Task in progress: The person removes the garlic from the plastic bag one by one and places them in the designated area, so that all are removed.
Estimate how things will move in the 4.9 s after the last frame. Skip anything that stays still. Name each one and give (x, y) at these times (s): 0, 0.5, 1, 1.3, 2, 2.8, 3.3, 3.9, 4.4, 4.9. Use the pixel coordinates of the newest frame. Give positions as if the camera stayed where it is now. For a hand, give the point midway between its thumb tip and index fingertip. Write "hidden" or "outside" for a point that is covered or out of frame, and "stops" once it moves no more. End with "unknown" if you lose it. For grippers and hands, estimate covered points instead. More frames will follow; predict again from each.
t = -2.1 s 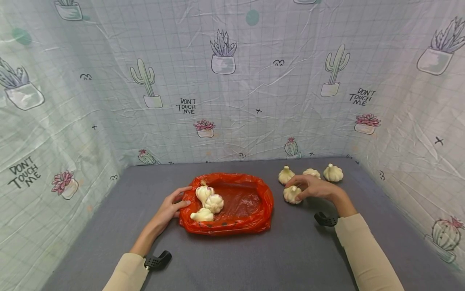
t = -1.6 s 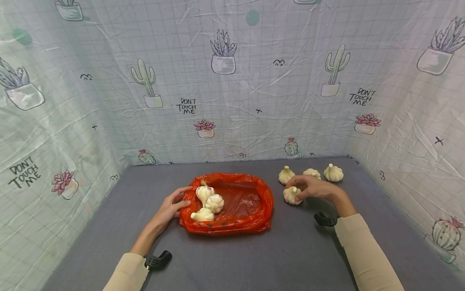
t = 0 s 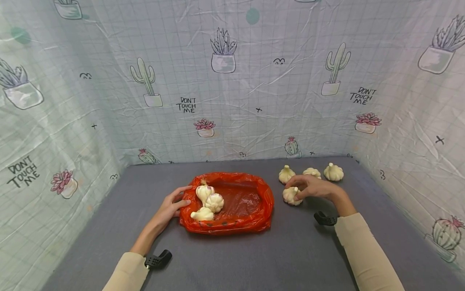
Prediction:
right hand: (289, 194) (289, 193) (289, 193) (288, 194) (290, 193) (293, 187) (291, 180) (286, 178) (282, 177) (279, 175)

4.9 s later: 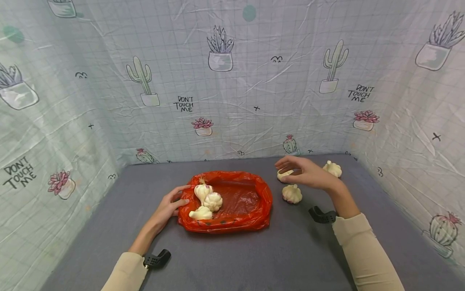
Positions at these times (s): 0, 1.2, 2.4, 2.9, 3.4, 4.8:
right hand: (277, 174) (265, 179) (245, 186) (232, 188) (219, 192) (215, 201)

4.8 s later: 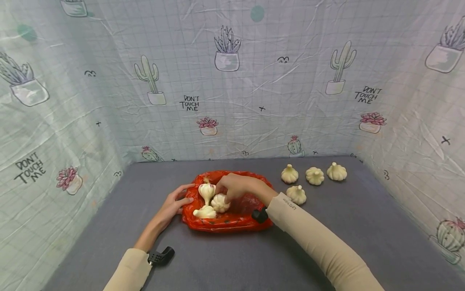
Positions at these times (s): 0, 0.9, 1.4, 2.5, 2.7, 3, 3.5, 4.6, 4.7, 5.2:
white garlic bulb with purple streaks: (220, 203) (229, 205) (231, 202) (236, 189) (240, 187) (247, 184) (257, 181) (279, 178) (281, 177) (289, 175)
right hand: (220, 200) (219, 205) (222, 203) (228, 189) (232, 187) (239, 184) (248, 179) (271, 176) (273, 175) (281, 173)

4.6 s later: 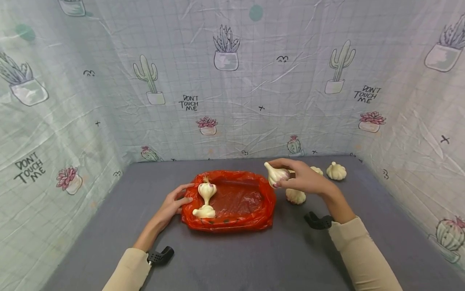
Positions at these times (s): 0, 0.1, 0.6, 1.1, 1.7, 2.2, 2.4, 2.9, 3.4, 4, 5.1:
white garlic bulb with purple streaks: (278, 177) (280, 177) (289, 175) (294, 173) (301, 172) (307, 172) (309, 171) (313, 173) (316, 174) (316, 178) (315, 186)
right hand: (270, 175) (272, 175) (281, 173) (288, 170) (295, 170) (299, 170) (301, 170) (306, 170) (309, 172) (310, 177) (310, 186)

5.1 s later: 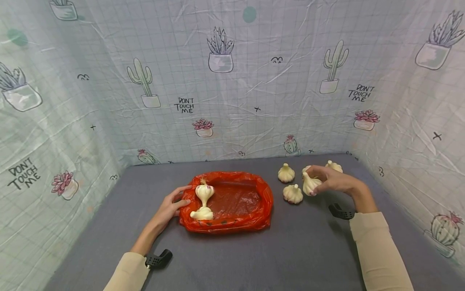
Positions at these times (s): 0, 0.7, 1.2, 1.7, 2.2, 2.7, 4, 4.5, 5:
right hand: (307, 185) (314, 189) (316, 188) (317, 188) (317, 186) (319, 184) (319, 184) (320, 181) (322, 171)

